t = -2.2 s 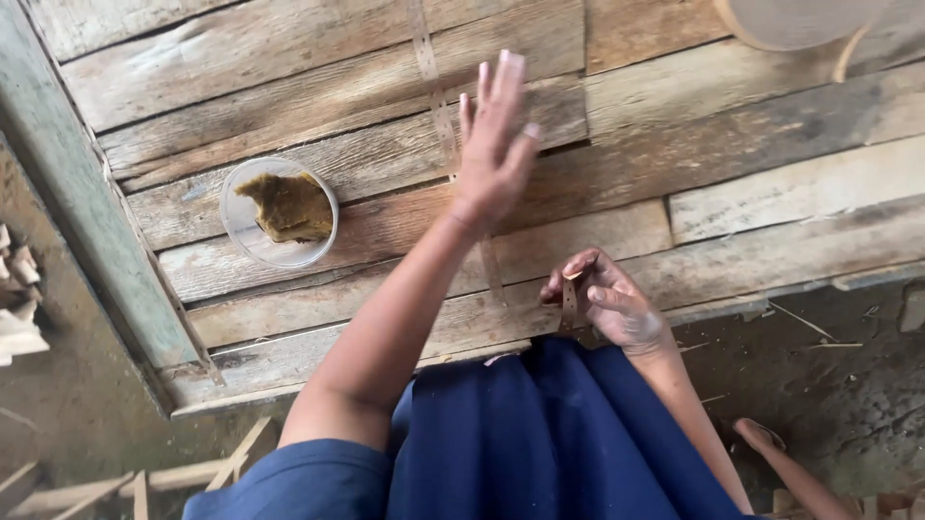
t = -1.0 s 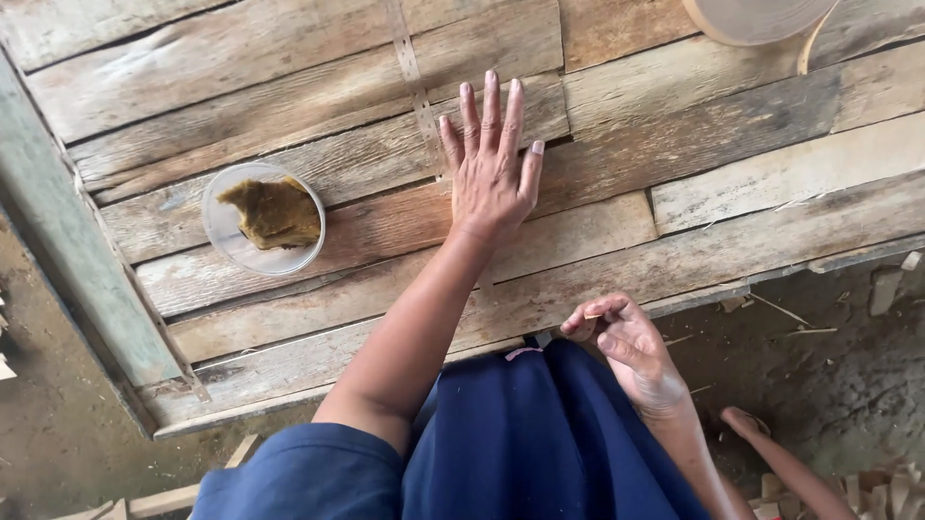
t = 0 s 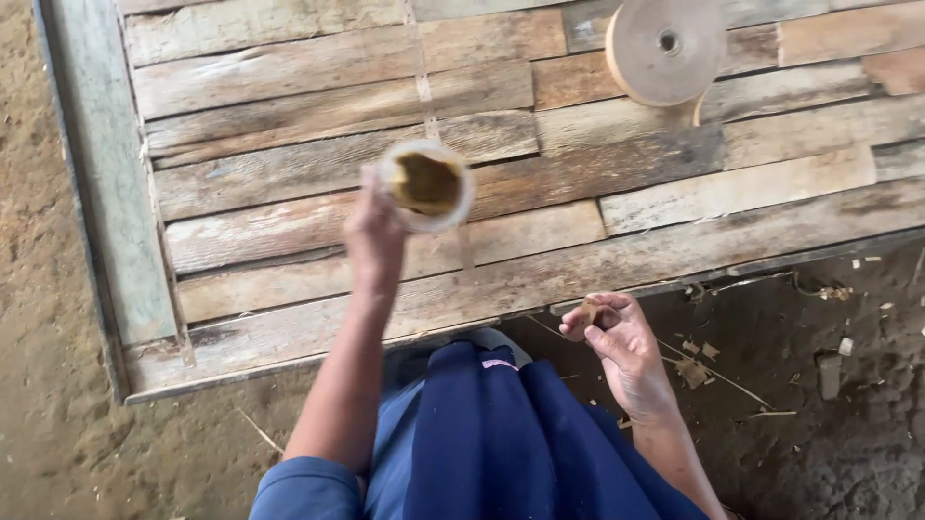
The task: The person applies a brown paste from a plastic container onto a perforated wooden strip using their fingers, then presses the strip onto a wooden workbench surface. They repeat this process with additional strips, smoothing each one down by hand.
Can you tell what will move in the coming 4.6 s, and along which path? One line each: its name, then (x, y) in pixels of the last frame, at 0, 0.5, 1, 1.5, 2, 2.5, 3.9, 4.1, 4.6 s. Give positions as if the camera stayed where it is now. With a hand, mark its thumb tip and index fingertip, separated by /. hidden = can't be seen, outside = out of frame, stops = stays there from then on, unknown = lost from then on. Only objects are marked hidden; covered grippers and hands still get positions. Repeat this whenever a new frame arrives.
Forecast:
clear plastic container with yellow-brown lump: (425, 185) (527, 189) stops
perforated tan tape strip: (588, 313) (610, 254) (536, 185) (519, 236) (613, 257) (630, 243) (623, 244) (623, 242) (624, 254)
left hand: (386, 203)/(375, 167) (578, 306)/(580, 320) (505, 241)/(520, 264) (516, 226)/(523, 257) (643, 289)/(657, 286) (616, 227)/(620, 205) (602, 178)/(590, 159) (600, 186)/(611, 170) (610, 204)/(609, 180)
right hand: (590, 328)/(597, 297) (648, 237)/(668, 198) (653, 119)/(655, 54) (528, 251)/(506, 203) (614, 214)/(585, 188) (661, 288)/(659, 268) (627, 283)/(625, 286) stops

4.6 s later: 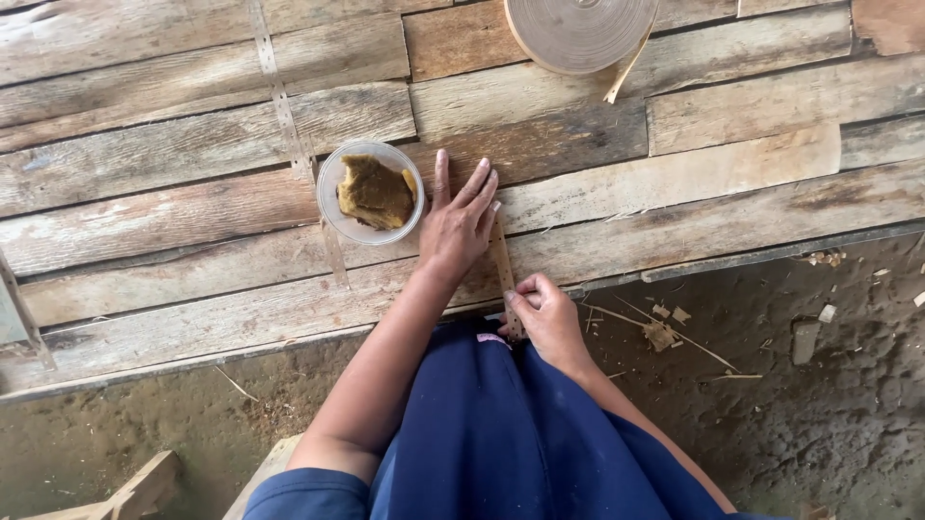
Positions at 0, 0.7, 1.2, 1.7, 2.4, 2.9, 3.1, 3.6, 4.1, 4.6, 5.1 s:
perforated tan tape strip: (504, 267) (505, 273) (505, 280) (541, 256) (565, 206) (521, 180) (520, 202) (491, 219) (301, 200) (355, 175) (352, 207)
left hand: (497, 206)/(498, 176) (510, 235)/(498, 177) (510, 263)/(497, 176) (510, 266)/(488, 175) (504, 263)/(474, 168) (501, 270)/(475, 169) (509, 275)/(477, 170) (477, 248)/(502, 209) (389, 279)/(370, 217) (350, 250)/(367, 269) (310, 242)/(329, 272)
right hand: (498, 298)/(505, 299) (497, 300)/(506, 300) (496, 298)/(497, 300) (523, 248)/(531, 251) (466, 163)/(525, 128) (486, 230)/(527, 186) (489, 256)/(528, 209) (486, 243)/(492, 239) (236, 148)/(234, 148) (381, 58)/outside (390, 248)/(332, 208)

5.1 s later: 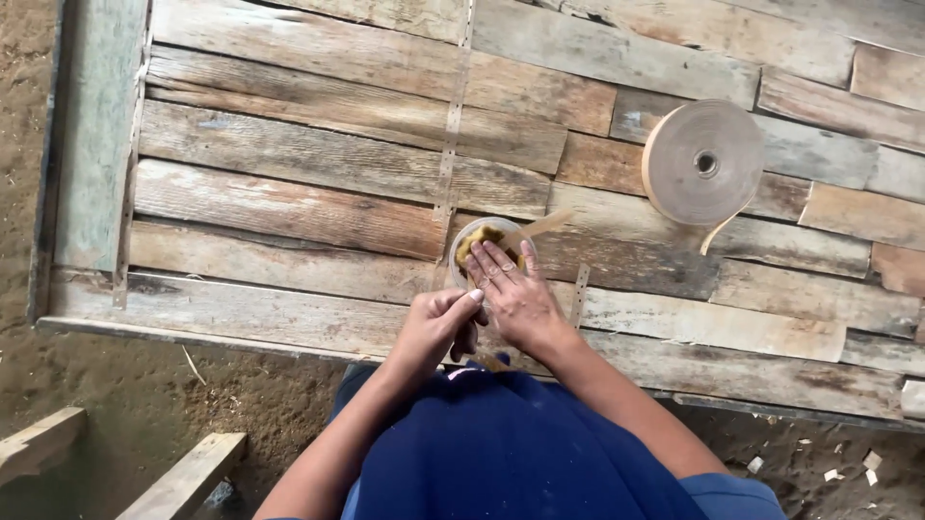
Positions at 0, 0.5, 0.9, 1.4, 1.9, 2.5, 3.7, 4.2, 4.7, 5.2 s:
clear plastic container with yellow-brown lump: (490, 253) (599, 280) (652, 303) stops
perforated tan tape strip: (499, 267) (504, 351) (620, 353) (581, 235) (559, 208) (555, 206) (559, 216) (558, 222) (555, 225) (548, 214)
left hand: (479, 292)/(483, 321) (507, 366)/(539, 342) (610, 381)/(616, 342) (587, 161)/(589, 160) (572, 110)/(573, 103) (571, 112)/(565, 86) (575, 162)/(587, 106) (579, 167)/(589, 141) (567, 181)/(586, 140) (570, 186)/(588, 135)
right hand: (492, 304)/(467, 257) (562, 317)/(571, 274) (660, 332)/(651, 283) (583, 301)/(583, 284) (550, 261)/(553, 258) (548, 251)/(552, 251) (554, 240)/(557, 246) (553, 242)/(552, 246) (553, 240)/(552, 246) (539, 224)/(543, 229)

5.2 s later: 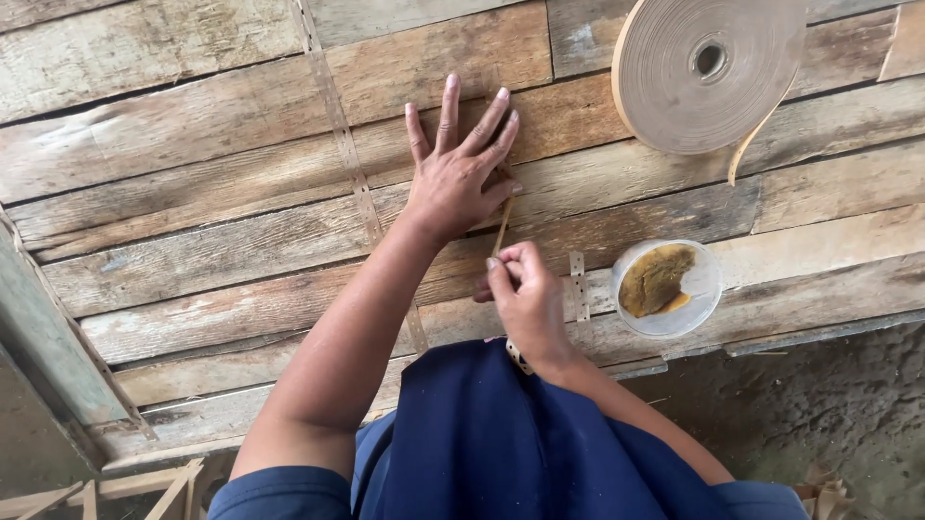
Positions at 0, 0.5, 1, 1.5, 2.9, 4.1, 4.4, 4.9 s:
perforated tan tape strip: (500, 243) (470, 281) (553, 265) (576, 246) (671, 282) (566, 387) (567, 332) (524, 272)
left hand: (520, 189)/(521, 113) (519, 189)/(520, 109) (587, 89)/(578, 25) (576, 10)/outside (624, 321)/(625, 339) (571, 422)/(593, 412) (509, 273)/(512, 226) (498, 166)/(487, 156)
right hand: (491, 263)/(498, 268) (480, 303)/(482, 304) (564, 289)/(565, 296) (578, 286)/(584, 279) (725, 342)/(720, 311) (602, 433)/(608, 370) (584, 368)/(586, 341) (534, 315)/(533, 304)

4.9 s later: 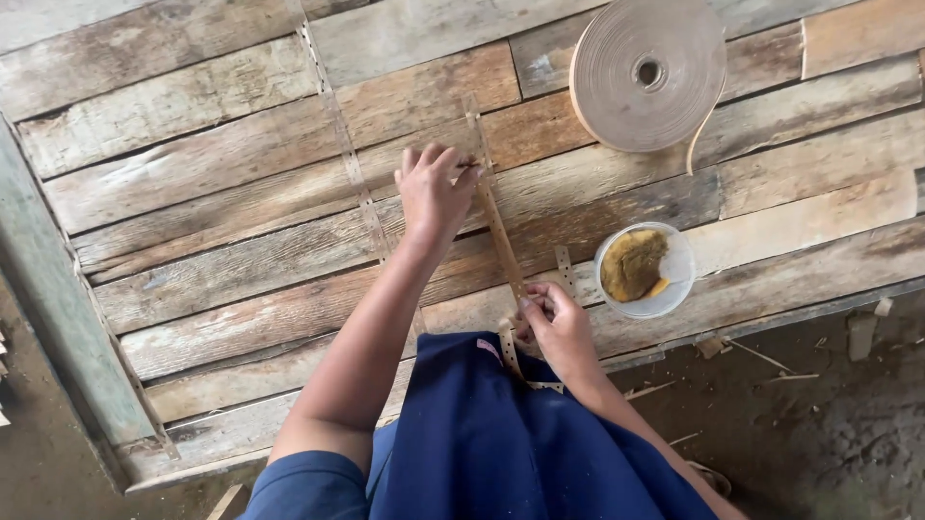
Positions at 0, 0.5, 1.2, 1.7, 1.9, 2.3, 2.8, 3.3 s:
perforated tan tape strip: (509, 263) (504, 258) (506, 266) (508, 272) (508, 274) (508, 280) (511, 274) (561, 277)
left hand: (478, 173)/(468, 165) (475, 171)/(463, 159) (494, 188)/(492, 159) (504, 214)/(494, 162) (508, 224)/(493, 161) (514, 250)/(492, 159) (516, 217)/(480, 140) (546, 152)/(541, 106)
right hand: (521, 300)/(520, 293) (512, 294)/(512, 293) (510, 290)/(511, 292) (512, 291)/(509, 295) (510, 292)/(508, 295) (510, 290)/(509, 296) (515, 292)/(515, 294) (559, 294)/(563, 289)

